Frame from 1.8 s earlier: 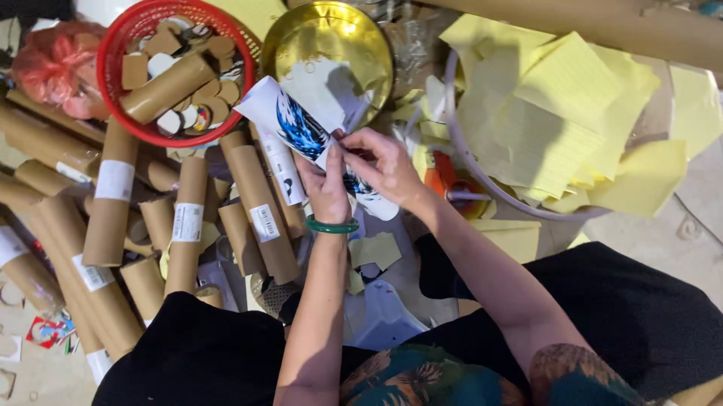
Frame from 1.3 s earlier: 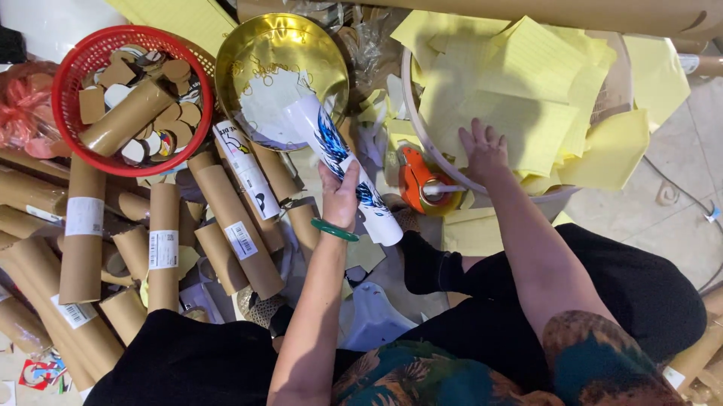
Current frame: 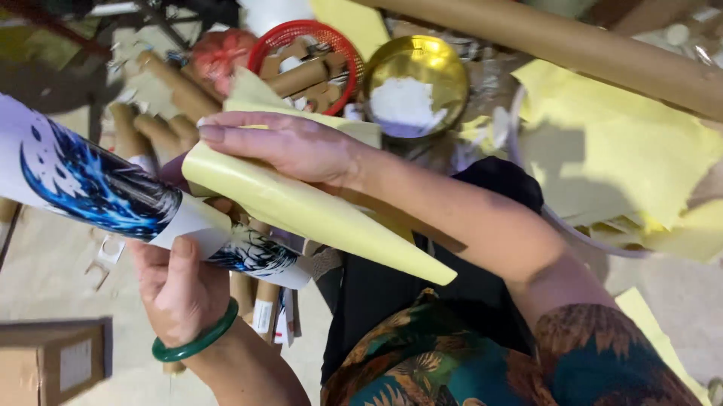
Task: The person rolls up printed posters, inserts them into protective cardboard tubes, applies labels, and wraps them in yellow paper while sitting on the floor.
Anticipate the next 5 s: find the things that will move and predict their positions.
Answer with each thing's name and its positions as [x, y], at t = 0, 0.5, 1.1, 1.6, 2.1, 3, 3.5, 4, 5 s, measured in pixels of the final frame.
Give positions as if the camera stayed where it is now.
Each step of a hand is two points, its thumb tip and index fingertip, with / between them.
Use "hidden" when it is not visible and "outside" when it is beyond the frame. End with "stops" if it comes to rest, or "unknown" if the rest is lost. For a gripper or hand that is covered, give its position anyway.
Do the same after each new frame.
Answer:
rolled poster with blue and black print: [158, 212] [366, 162] [454, 254] [439, 251] [438, 245] [348, 223] [353, 215] [356, 236] [390, 237]
yellow wrapping paper sheet: [311, 197] [388, 225] [414, 208] [406, 210] [386, 215] [305, 199] [332, 184] [346, 190] [369, 199]
left hand: [191, 240]/[156, 189] [353, 230]/[316, 169] [470, 263]/[483, 207] [462, 262]/[475, 217] [460, 257]/[473, 215] [359, 228]/[364, 184] [361, 223]/[359, 182] [376, 254]/[381, 211] [249, 277]/[258, 255]
right hand: [219, 135]/[196, 140] [444, 106]/[402, 114] [485, 150]/[485, 142] [340, 172]/[340, 154] [336, 208]/[323, 192] [312, 155]/[292, 112] [439, 174]/[433, 138] [470, 190]/[455, 179] [442, 233]/[443, 233]

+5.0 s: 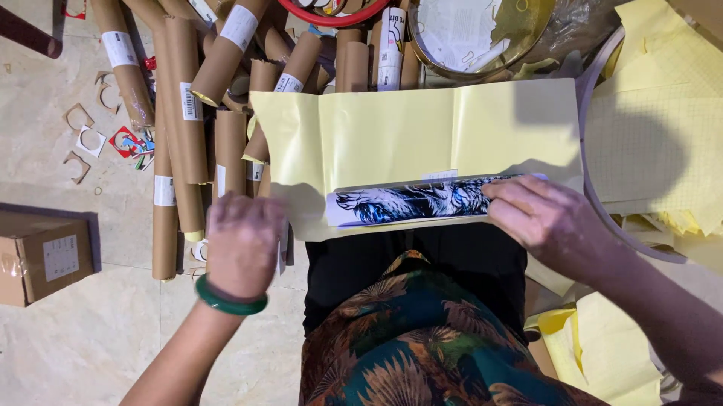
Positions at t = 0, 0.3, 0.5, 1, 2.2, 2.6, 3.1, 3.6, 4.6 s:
rolled poster with blue and black print: [435, 201] [416, 170] hidden hidden hidden hidden hidden hidden hidden
yellow wrapping paper sheet: [424, 152] [405, 149] [396, 153] [412, 165] [351, 92] [274, 71] [367, 83] [301, 115] [254, 115]
left hand: [266, 216]/[278, 192] [391, 214]/[408, 172] [397, 181]/[407, 145] [373, 185]/[378, 169] [372, 101]/[367, 78] [302, 88]/[292, 74] [372, 139]/[368, 117] [285, 88]/[298, 93] [243, 99]/[254, 101]
right hand: [500, 210]/[501, 210] [490, 180]/[498, 168] [473, 180]/[472, 150] [605, 160]/[607, 155] [393, 114]/[412, 95] [351, 180]/[348, 140] [421, 47]/[425, 11] [366, 112]/[338, 135] [345, 110]/[344, 102]

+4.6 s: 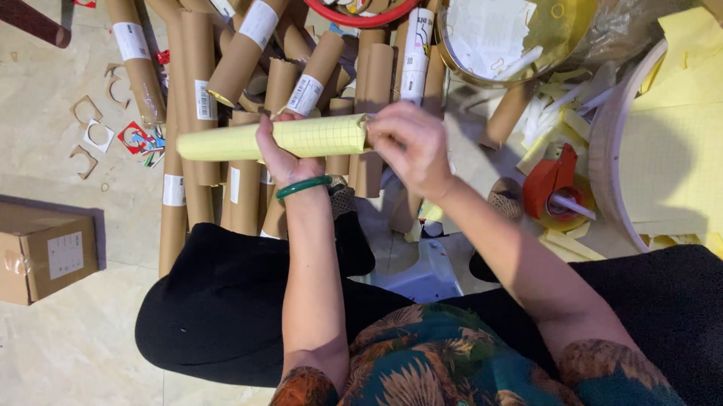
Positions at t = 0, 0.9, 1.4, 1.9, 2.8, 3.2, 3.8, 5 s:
yellow wrapping paper sheet: [275, 139] [210, 137] [421, 68] [517, 92] [492, 135] [496, 130] hidden hidden
cardboard tube with barcode label: [374, 118] [384, 147] [466, 168] [482, 135] [480, 143] [483, 138] [493, 116] outside
left hand: [261, 117]/[273, 119] [214, 119]/[233, 117] [494, 122]/[470, 61] [542, 134]/[523, 83] [511, 161]/[500, 107] [514, 148]/[498, 104] [494, 162]/[476, 119] [379, 112]/[371, 99]
right hand: [374, 139]/[373, 131] [379, 176]/[372, 118] [466, 199]/[451, 143] [477, 159]/[473, 126] [506, 141]/[512, 131] [506, 133]/[505, 123] [537, 86]/[549, 87] [532, 125]/[534, 110]

